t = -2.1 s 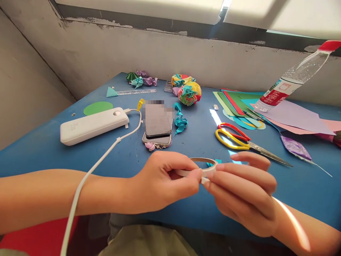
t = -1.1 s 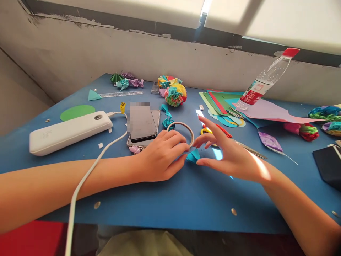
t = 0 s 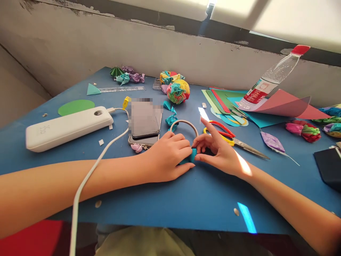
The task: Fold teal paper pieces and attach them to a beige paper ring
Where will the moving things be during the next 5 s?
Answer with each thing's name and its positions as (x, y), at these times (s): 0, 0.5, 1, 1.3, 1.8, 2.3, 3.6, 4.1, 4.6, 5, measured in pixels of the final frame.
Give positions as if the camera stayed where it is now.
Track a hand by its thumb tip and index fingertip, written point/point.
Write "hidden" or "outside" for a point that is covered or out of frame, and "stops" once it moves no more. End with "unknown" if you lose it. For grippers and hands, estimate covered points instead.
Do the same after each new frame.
folded teal paper circle: (192, 154) (192, 155) (189, 154) (189, 154) (191, 149) (187, 148) (187, 153) (189, 152) (191, 153) (190, 157)
left hand: (193, 165)/(186, 160) (196, 166)/(192, 153) (193, 161)/(196, 150) (193, 158)/(198, 146) (190, 150)/(202, 139) (185, 143)/(191, 142) (189, 155)/(200, 150) (183, 151)/(196, 149) (184, 153)/(197, 148) (183, 154)/(198, 150)
right hand: (195, 156)/(201, 118) (199, 154)/(205, 122) (194, 154)/(204, 120) (197, 152)/(213, 115) (196, 145)/(213, 113) (202, 141)/(212, 121) (200, 148)/(199, 128) (198, 150)/(196, 131) (199, 149)/(195, 137) (197, 151)/(200, 159)

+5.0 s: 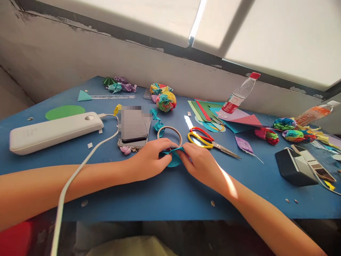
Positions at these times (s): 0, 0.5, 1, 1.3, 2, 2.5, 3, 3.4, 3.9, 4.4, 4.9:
folded teal paper circle: (174, 156) (174, 157) (175, 159) (175, 158) (173, 158) (172, 160) (172, 164) stops
left hand: (168, 155)/(181, 151) (167, 156)/(177, 154) (169, 157)/(178, 156) (169, 156)/(177, 157) (167, 159)/(175, 160) (168, 160)/(167, 166) (171, 165)/(168, 172) (172, 165)/(172, 172) (170, 163)/(158, 167) (173, 163)/(165, 171) (173, 162)/(166, 169)
right hand: (179, 152)/(182, 159) (177, 154)/(182, 160) (178, 155)/(178, 161) (179, 155)/(182, 163) (179, 155)/(182, 162) (176, 162)/(179, 164) (178, 161)/(183, 166) (178, 159)/(180, 163) stops

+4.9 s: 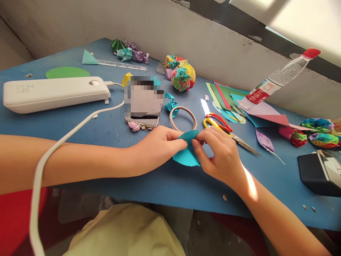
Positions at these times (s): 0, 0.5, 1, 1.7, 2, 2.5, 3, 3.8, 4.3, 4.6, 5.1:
folded teal paper circle: (187, 149) (188, 148) (187, 146) (188, 145) (188, 143) (189, 140) (188, 136) (191, 133) (190, 135) (192, 134) (187, 140)
left hand: (189, 146)/(181, 153) (188, 148)/(195, 157) (187, 141)/(200, 141) (194, 143)/(199, 142) (192, 140)/(198, 139) (184, 137)/(193, 131) (183, 133)/(188, 124) (192, 137)/(191, 128) (183, 139)/(192, 133) (188, 146)/(195, 148) (184, 133)/(197, 141)
right hand: (195, 143)/(197, 147) (196, 141)/(197, 148) (195, 141)/(202, 149) (199, 140)/(198, 146) (203, 142)/(203, 148) (231, 120)/(231, 131) (197, 141)/(198, 149) (203, 131)/(205, 149) (196, 142)/(197, 157) (193, 144)/(195, 158) (208, 148)/(199, 132)

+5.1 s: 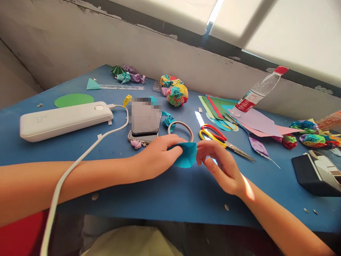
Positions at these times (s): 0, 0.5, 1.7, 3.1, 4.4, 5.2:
beige ring (thin tape roll): (180, 133) (180, 133) (180, 133) (180, 133) (180, 133) (185, 139)
folded teal paper circle: (186, 154) (183, 159) (194, 145) (185, 155) (191, 158) (193, 158)
left hand: (183, 148)/(194, 154) (175, 155)/(191, 141) (181, 145)/(184, 146) (176, 158)/(170, 163) (182, 172)/(183, 172) (182, 148)/(178, 153)
right hand: (205, 161)/(195, 147) (200, 160)/(191, 159) (206, 153)/(197, 145) (189, 171)/(187, 155) (195, 129)/(184, 124) (192, 144)/(185, 146)

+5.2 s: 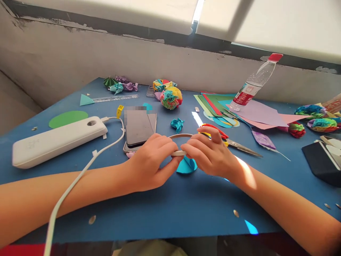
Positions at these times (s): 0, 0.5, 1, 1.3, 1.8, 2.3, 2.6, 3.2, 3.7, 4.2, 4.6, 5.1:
beige ring (thin tape roll): (181, 145) (183, 146) (181, 149) (181, 145) (182, 146) (183, 143) (187, 142) (193, 141) (192, 142) (192, 142) (192, 144) (173, 134)
left hand: (178, 156)/(175, 162) (171, 162)/(170, 173) (180, 170)/(181, 177) (170, 161)/(183, 167) (172, 157)/(181, 156) (178, 163)/(183, 166) (177, 159)/(183, 164) (176, 157)/(185, 161) (176, 157)/(177, 169) (177, 157)/(177, 168) (182, 167)/(185, 171) (177, 155)/(181, 160)
right hand: (188, 150)/(181, 153) (193, 135)/(188, 130) (195, 155)/(185, 152) (210, 167)/(199, 149) (196, 144)/(192, 133) (197, 150)/(191, 153) (205, 138)/(198, 138) (208, 129)/(199, 129) (202, 132)/(196, 131) (201, 131)/(195, 131) (200, 130)/(193, 130) (202, 151)/(190, 145)

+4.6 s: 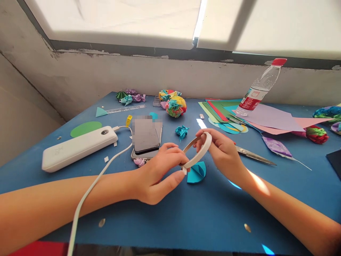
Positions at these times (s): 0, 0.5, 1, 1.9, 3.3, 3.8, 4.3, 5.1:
beige ring (thin tape roll): (196, 150) (177, 141) (176, 145) (182, 146) (180, 128) (181, 145) (183, 155) (184, 153)
folded teal paper circle: (196, 173) (196, 173) (196, 173) (196, 173) (196, 173) (196, 146) stops
left hand: (185, 172)/(189, 177) (181, 161)/(185, 166) (182, 160)/(185, 164) (182, 157)/(180, 166) (180, 139)/(174, 151) (182, 131)/(167, 151) (188, 161)/(180, 172) (182, 160)/(189, 154)
right hand: (203, 136)/(197, 137) (205, 157)/(192, 151) (199, 162)/(184, 159) (194, 158)/(184, 154) (183, 208)/(173, 208) (206, 143)/(205, 120) (177, 134)/(183, 104) (197, 153)/(205, 118)

